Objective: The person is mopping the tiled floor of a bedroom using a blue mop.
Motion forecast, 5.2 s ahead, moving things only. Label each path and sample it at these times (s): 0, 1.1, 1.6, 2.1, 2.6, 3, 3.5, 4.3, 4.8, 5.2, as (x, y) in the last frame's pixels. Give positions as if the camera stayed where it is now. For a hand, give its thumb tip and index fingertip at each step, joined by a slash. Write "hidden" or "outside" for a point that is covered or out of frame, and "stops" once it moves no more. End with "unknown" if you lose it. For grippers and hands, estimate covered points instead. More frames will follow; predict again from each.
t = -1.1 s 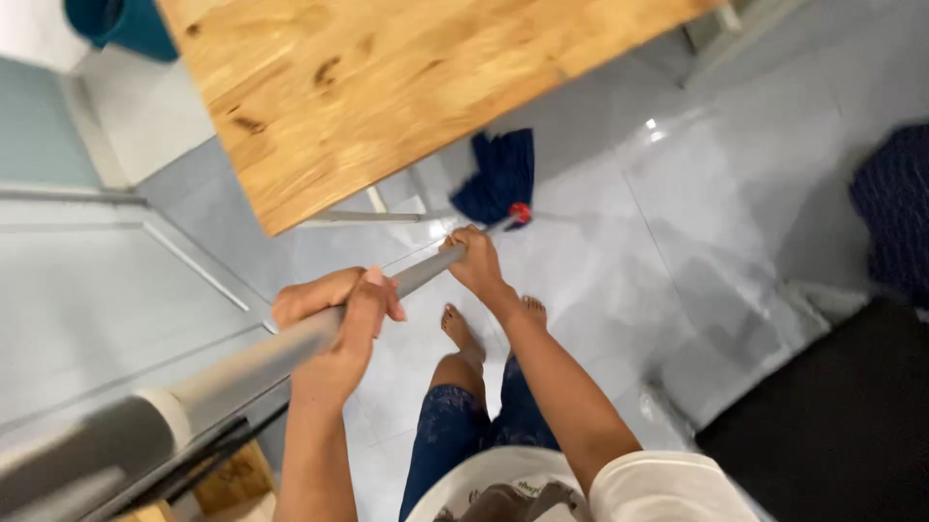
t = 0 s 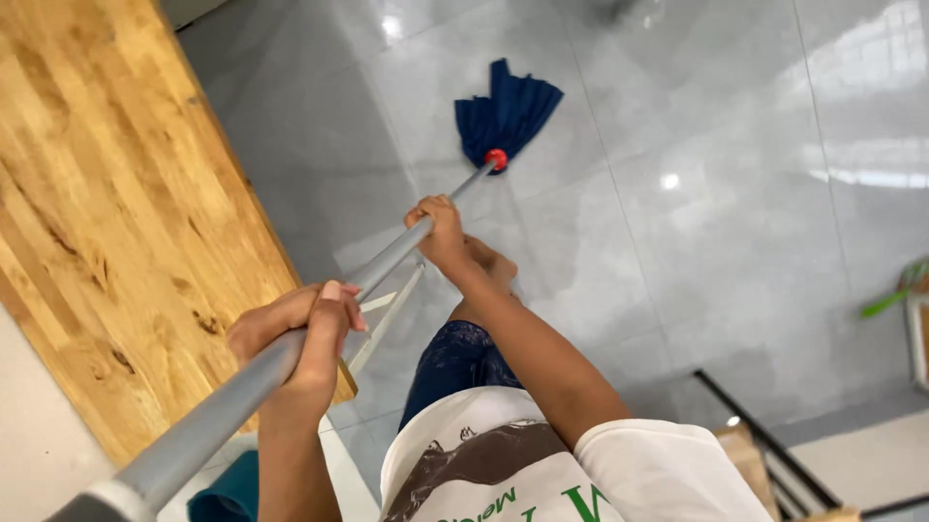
blue mop with grey handle: (406, 244) (403, 307) (439, 348) (434, 372) (442, 461) (385, 509) outside outside outside outside
left hand: (335, 280)/(350, 323) (365, 407)/(346, 439) (422, 419)/(401, 448) (440, 481)/(412, 504) outside outside outside outside outside outside
right hand: (409, 210)/(418, 217) (410, 239)/(424, 253) (452, 288)/(454, 301) (442, 299)/(444, 307) (458, 379)/(458, 388) (408, 419)/(407, 430) (407, 438)/(408, 449) (383, 477)/(384, 487) (385, 506)/(383, 513) (434, 507)/(429, 517)

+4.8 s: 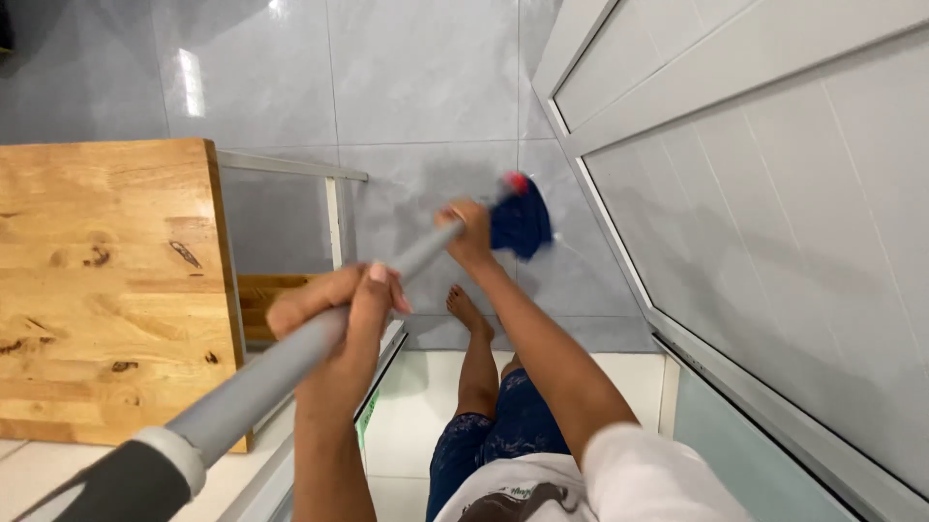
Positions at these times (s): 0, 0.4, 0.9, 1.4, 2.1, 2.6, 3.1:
blue mop with grey handle: (428, 249) (455, 184) (487, 259) (483, 201) (439, 275) (328, 354) (305, 372)
left hand: (381, 261)/(393, 313) (423, 207)/(441, 223) (452, 236)/(449, 290) (461, 215)/(455, 277) (376, 314)/(397, 326) (235, 430)/(275, 457) (186, 491)/(230, 509)
right hand: (439, 213)/(453, 222) (453, 146)/(470, 162) (499, 232)/(506, 243) (474, 166)/(489, 186) (448, 238)/(463, 246) (338, 330)/(343, 329) (323, 338)/(330, 334)

